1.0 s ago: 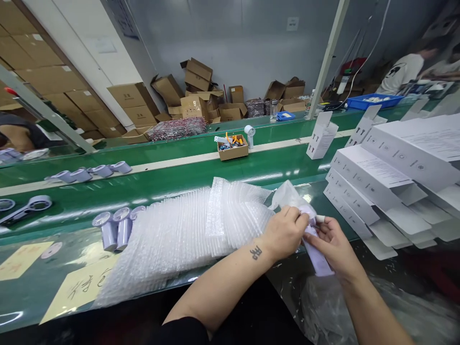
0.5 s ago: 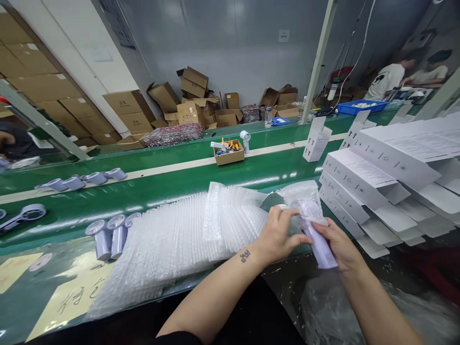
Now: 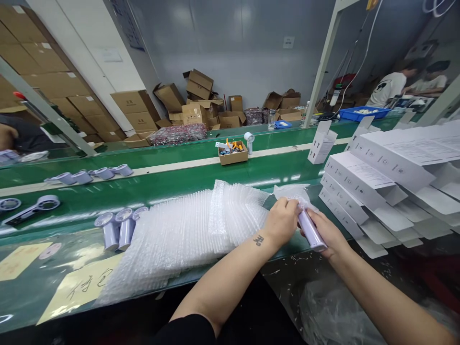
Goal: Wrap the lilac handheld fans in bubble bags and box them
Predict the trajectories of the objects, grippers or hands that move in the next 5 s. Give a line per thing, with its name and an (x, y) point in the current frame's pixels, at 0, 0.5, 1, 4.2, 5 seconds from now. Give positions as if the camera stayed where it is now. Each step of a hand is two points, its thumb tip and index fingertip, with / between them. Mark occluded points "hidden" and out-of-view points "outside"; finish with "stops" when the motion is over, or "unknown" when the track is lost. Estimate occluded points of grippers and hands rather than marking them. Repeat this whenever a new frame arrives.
lilac handheld fan: (308, 226) (307, 194) (319, 185) hidden hidden
clear bubble bag: (293, 196) (303, 202) (321, 182) hidden hidden
lilac handheld fan: (109, 230) (109, 230) (109, 230) hidden (332, 255)
left hand: (300, 212)/(299, 207) (290, 194)/(293, 194) (303, 153)/(300, 162) unknown
right hand: (305, 208)/(305, 211) (309, 207)/(311, 203) (344, 158)/(346, 162) (260, 163)/(261, 168) (331, 246)/(321, 241)

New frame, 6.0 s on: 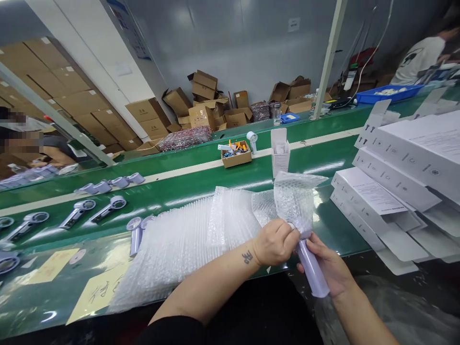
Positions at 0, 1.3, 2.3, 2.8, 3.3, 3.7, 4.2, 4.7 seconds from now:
lilac handheld fan: (309, 257) (313, 245) (286, 199) (262, 184) (274, 181) (316, 232) (272, 205) (293, 170)
clear bubble bag: (295, 199) (284, 198) (278, 191) (262, 182) (274, 181) (314, 228) (274, 205) (291, 169)
white product box: (374, 201) (374, 201) (374, 201) (374, 201) (374, 201) (361, 203) (328, 198) (296, 205)
left hand: (294, 241)/(294, 238) (308, 227)/(304, 227) (282, 202)/(282, 199) (250, 164)/(253, 166) (269, 168)/(265, 160) (304, 204)/(301, 205) (271, 189)/(267, 187) (271, 153)/(268, 156)
right hand: (305, 242)/(302, 231) (308, 229)/(310, 216) (289, 191)/(288, 194) (268, 164)/(276, 163) (264, 151)/(273, 153) (367, 226)/(372, 230) (333, 208)/(346, 204) (302, 202)/(307, 185)

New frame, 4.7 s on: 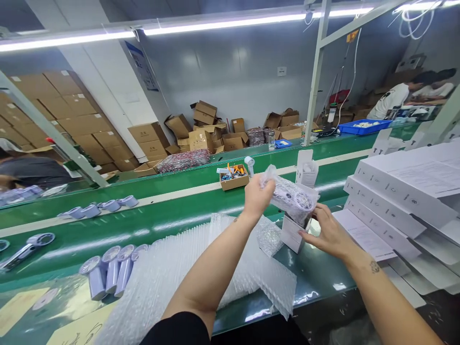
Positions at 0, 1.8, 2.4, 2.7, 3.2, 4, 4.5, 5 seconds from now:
white product box: (296, 231) (271, 180) stops
lilac handheld fan: (94, 277) (76, 263) (320, 226) (320, 236) (328, 254) (313, 261) (314, 260) (316, 242)
clear bubble bag: hidden hidden (274, 230) (275, 217) (279, 216) (300, 218) (299, 220) (295, 211)
left hand: (270, 181)/(268, 184) (96, 246)/(109, 256) (298, 239)/(296, 239) (292, 237)/(279, 229) (289, 226)/(290, 227) (295, 233)/(297, 234) (297, 231)/(298, 232) (305, 231)/(307, 232)
right hand: (302, 229)/(305, 211) (275, 194)/(278, 194) (322, 219)/(315, 216) (323, 230)/(317, 224) (326, 245)/(320, 243) (309, 246)/(309, 244) (312, 246)/(311, 244) (314, 230)/(320, 234)

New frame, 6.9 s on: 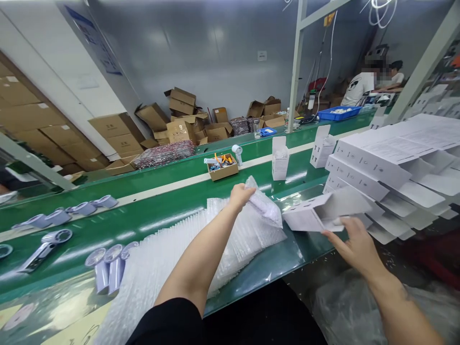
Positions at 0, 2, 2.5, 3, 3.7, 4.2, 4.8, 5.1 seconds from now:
white product box: (320, 214) (256, 160) (278, 162) stops
lilac handheld fan: (100, 270) (100, 270) (92, 276) (72, 272) (313, 245) (307, 254) (298, 256) (293, 249)
clear bubble bag: hidden hidden hidden (246, 218) (252, 215) (255, 205) (272, 211) (266, 216)
left hand: (257, 189)/(251, 191) (281, 245)/(271, 228) (89, 259)/(93, 268) (78, 278)/(73, 287) (266, 245)/(264, 244) (269, 240)/(266, 229) (274, 225)/(276, 227) (278, 216)/(276, 219)
right hand: (325, 231)/(333, 223) (262, 169)/(269, 150) unknown

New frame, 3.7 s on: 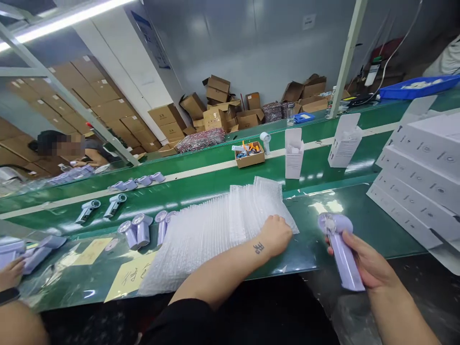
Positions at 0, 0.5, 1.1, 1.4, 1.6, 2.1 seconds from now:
lilac handheld fan: (341, 249) (333, 257) (322, 255) (316, 245) (324, 249) (325, 243)
clear bubble bag: (274, 204) (278, 195) (296, 204) (288, 208) (295, 192) (329, 190)
left hand: (285, 237)/(283, 235) (289, 232)/(287, 221) (296, 219)/(299, 221) (302, 210)/(300, 213) (312, 217)/(311, 218) (304, 216)/(304, 215)
right hand: (341, 229)/(333, 230) (335, 240)/(330, 240) (323, 242)/(315, 234) (313, 230)/(310, 228) (315, 231)/(313, 226) (326, 224)/(330, 224)

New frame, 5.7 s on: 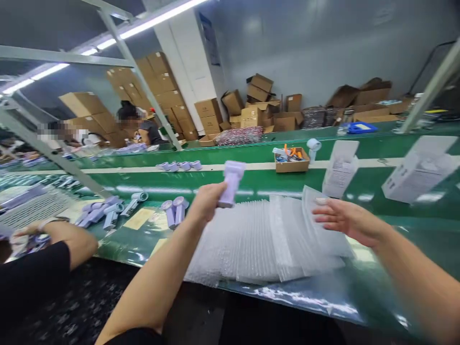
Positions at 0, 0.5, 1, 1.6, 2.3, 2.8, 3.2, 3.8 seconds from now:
lilac handheld fan: (231, 183) (458, 282) (397, 296) (409, 317) outside outside outside outside
clear bubble bag: (325, 220) (325, 218) (342, 220) (402, 228) (410, 240) (454, 252) (445, 264) (412, 179)
left hand: (230, 185)/(230, 196) (341, 262)/(338, 256) (360, 254)/(360, 257) (384, 271)/(389, 273) (457, 234)/(451, 235) (446, 204)/(439, 202) outside/(454, 224) (416, 155)/(387, 159)
right hand: (329, 202)/(320, 204) outside (413, 289)/(397, 276) (410, 287)/(393, 267) (443, 255)/(450, 264) outside outside outside

